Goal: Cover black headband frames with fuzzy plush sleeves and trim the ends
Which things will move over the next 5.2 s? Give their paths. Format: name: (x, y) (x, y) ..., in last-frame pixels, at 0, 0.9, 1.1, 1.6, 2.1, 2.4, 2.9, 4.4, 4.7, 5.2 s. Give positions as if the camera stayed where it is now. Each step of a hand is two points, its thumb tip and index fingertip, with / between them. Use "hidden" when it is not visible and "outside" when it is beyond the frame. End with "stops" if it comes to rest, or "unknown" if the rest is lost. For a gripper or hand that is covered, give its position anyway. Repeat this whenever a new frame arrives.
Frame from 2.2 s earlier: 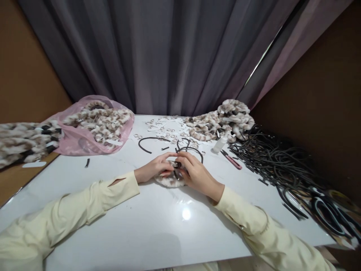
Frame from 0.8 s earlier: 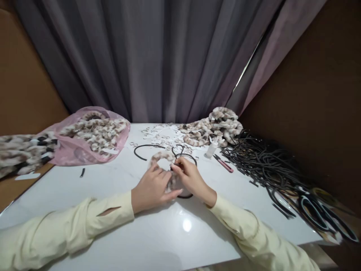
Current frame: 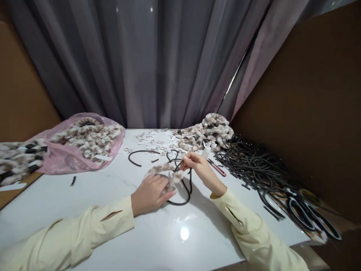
white and brown spotted plush sleeve: (167, 172) (154, 167) (155, 169) (157, 169) (153, 167) (148, 165) (140, 160) (133, 190) (137, 190) (146, 194)
short black strip: (178, 166) (170, 175) (172, 176) (182, 155) (297, 126) hidden hidden hidden hidden hidden
long curved black strip: (188, 199) (188, 199) (188, 199) (188, 199) (188, 199) (188, 199) (184, 178) (177, 157) (149, 161) (151, 159)
left hand: (173, 190)/(167, 189) (164, 181)/(168, 173) (164, 181)/(169, 173) (163, 174)/(165, 165) (160, 178)/(161, 175) (157, 178)/(160, 174) (145, 174)/(146, 177) (151, 167)/(157, 173) (154, 173)/(160, 180) (162, 161)/(167, 171)
right hand: (182, 156)/(184, 163) (170, 179)/(167, 173) (171, 178)/(171, 171) (191, 151)/(189, 149) (295, 122)/(293, 123) (211, 154)/(212, 158) (179, 158)/(175, 155) (182, 150)/(177, 146) (163, 169)/(155, 170) (166, 164)/(163, 171)

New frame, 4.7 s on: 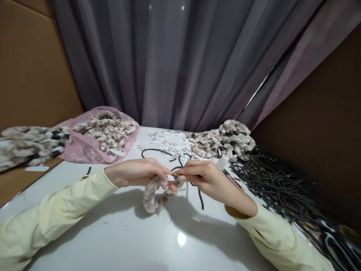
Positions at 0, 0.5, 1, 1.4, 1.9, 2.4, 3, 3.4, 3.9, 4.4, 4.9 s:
white and brown spotted plush sleeve: (152, 196) (163, 202) (167, 205) (171, 208) (167, 199) (168, 200) (163, 202) (171, 210) (170, 215) stops
long curved black strip: (177, 170) (181, 170) (182, 176) (182, 176) (184, 174) (184, 176) (198, 166) (179, 179) (176, 180) (177, 182) (178, 183)
left hand: (171, 179)/(177, 189) (181, 168)/(185, 179) (184, 180)/(184, 189) (182, 175)/(185, 184) (183, 178)/(184, 186) (188, 185)/(184, 179) (179, 174)/(179, 177) (177, 183)/(174, 185) (178, 176)/(178, 185) (178, 187)/(174, 187) (179, 188)/(177, 190)
right hand: (181, 176)/(172, 175) (186, 172)/(182, 179) (183, 177)/(183, 182) (190, 173)/(182, 178) (192, 172)/(184, 178) (192, 171)/(185, 176) (195, 165)/(189, 170) (185, 177)/(178, 181) (179, 181)/(175, 185) (181, 183)/(177, 188) (184, 181)/(178, 185)

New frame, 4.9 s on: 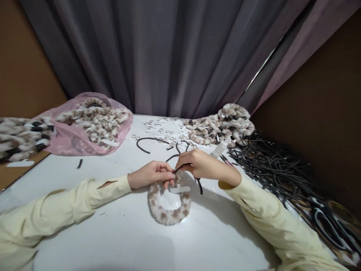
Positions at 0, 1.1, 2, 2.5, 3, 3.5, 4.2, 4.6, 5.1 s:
white and brown spotted plush sleeve: (169, 205) (170, 204) (169, 191) (164, 183) (165, 182) (172, 196) (174, 201) stops
long curved black strip: (176, 171) (178, 173) (171, 166) (169, 168) (170, 169) (176, 169) (177, 149) (170, 163) (174, 171)
left hand: (176, 176)/(175, 178) (172, 177)/(175, 168) (169, 162)/(166, 165) (165, 165)/(160, 164) (159, 164)/(166, 163) (161, 176)/(170, 180) (168, 175)/(171, 178) (166, 177)/(170, 182) (174, 180)/(171, 181)
right hand: (182, 168)/(175, 172) (188, 165)/(176, 174) (179, 167)/(171, 169) (168, 173)/(166, 177) (173, 175)/(180, 184) (175, 165)/(184, 175) (181, 149)/(179, 141) (173, 185)/(172, 184) (183, 179)/(176, 181)

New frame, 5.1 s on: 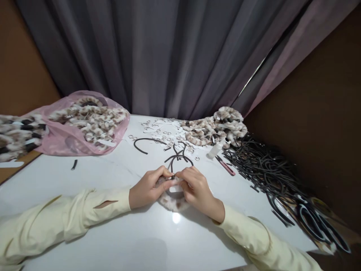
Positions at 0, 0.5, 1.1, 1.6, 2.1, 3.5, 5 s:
white and brown spotted plush sleeve: (174, 200) (173, 193) (166, 186) (173, 182) (172, 191) (166, 184) (173, 203)
long curved black strip: (173, 172) (173, 175) (167, 168) (169, 180) (173, 180) (167, 167) (178, 176)
left hand: (172, 180)/(169, 181) (174, 177)/(168, 179) (167, 166)/(164, 167) (162, 172)/(165, 178) (164, 177)/(167, 184) unknown
right hand: (181, 179)/(174, 181) (179, 181)/(173, 178) (177, 183)/(167, 172) (167, 187)/(176, 200) (183, 183)/(181, 192) (175, 187)/(165, 175) (185, 174)/(181, 180)

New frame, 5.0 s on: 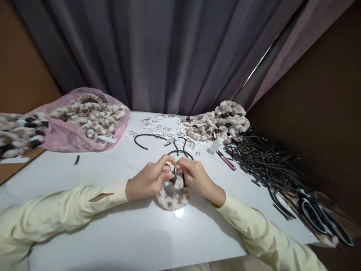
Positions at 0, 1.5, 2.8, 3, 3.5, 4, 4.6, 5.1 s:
white and brown spotted plush sleeve: (172, 196) (166, 178) (175, 199) (177, 192) (165, 180) (168, 177) (172, 167) (176, 166)
long curved black strip: (177, 170) (168, 168) (175, 173) (175, 171) (166, 159) (167, 160) (170, 162) (170, 167)
left hand: (169, 173)/(174, 170) (164, 161)/(167, 161) (173, 169)/(170, 173) (173, 170)/(170, 172) (165, 161)/(159, 160) (167, 164)/(159, 164) (170, 162)/(163, 165) (167, 171)/(162, 178)
right hand: (184, 168)/(180, 174) (168, 179)/(175, 192) (178, 165)/(182, 172) (177, 161)/(177, 166) (171, 174)/(166, 171) (172, 169)/(172, 170) (170, 167)/(170, 172) (164, 171)/(169, 183)

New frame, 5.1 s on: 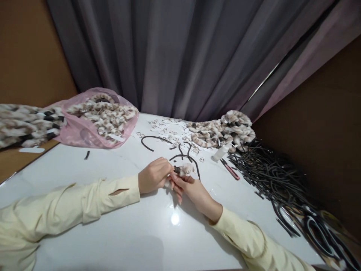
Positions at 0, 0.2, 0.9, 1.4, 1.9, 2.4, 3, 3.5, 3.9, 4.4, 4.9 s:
white and brown spotted plush sleeve: (183, 170) (182, 172) (174, 188) (176, 203) (177, 195) (170, 176) (174, 182) (174, 187) (178, 192) (179, 194) (180, 203)
long curved black strip: (177, 170) (178, 172) (175, 173) (178, 179) (177, 172) (171, 161) (175, 167) (176, 174) (179, 173) (179, 175) (181, 183)
left hand: (174, 175)/(168, 180) (174, 175)/(169, 180) (172, 170)/(175, 175) (176, 173)/(174, 177) (176, 168)/(173, 171) (172, 159)/(168, 163) (173, 164)/(172, 168) (173, 168)/(172, 174) (176, 169)/(175, 172) (172, 174)/(178, 172) (176, 185)/(175, 187)
right hand: (171, 174)/(175, 186) (169, 177)/(173, 190) (184, 178)/(175, 180) (187, 173)/(179, 175) (188, 168)/(178, 162) (177, 177)/(170, 173) (172, 172)/(173, 181) (186, 181)/(177, 178) (187, 171)/(180, 175) (179, 170)/(177, 174) (177, 177)/(179, 182)

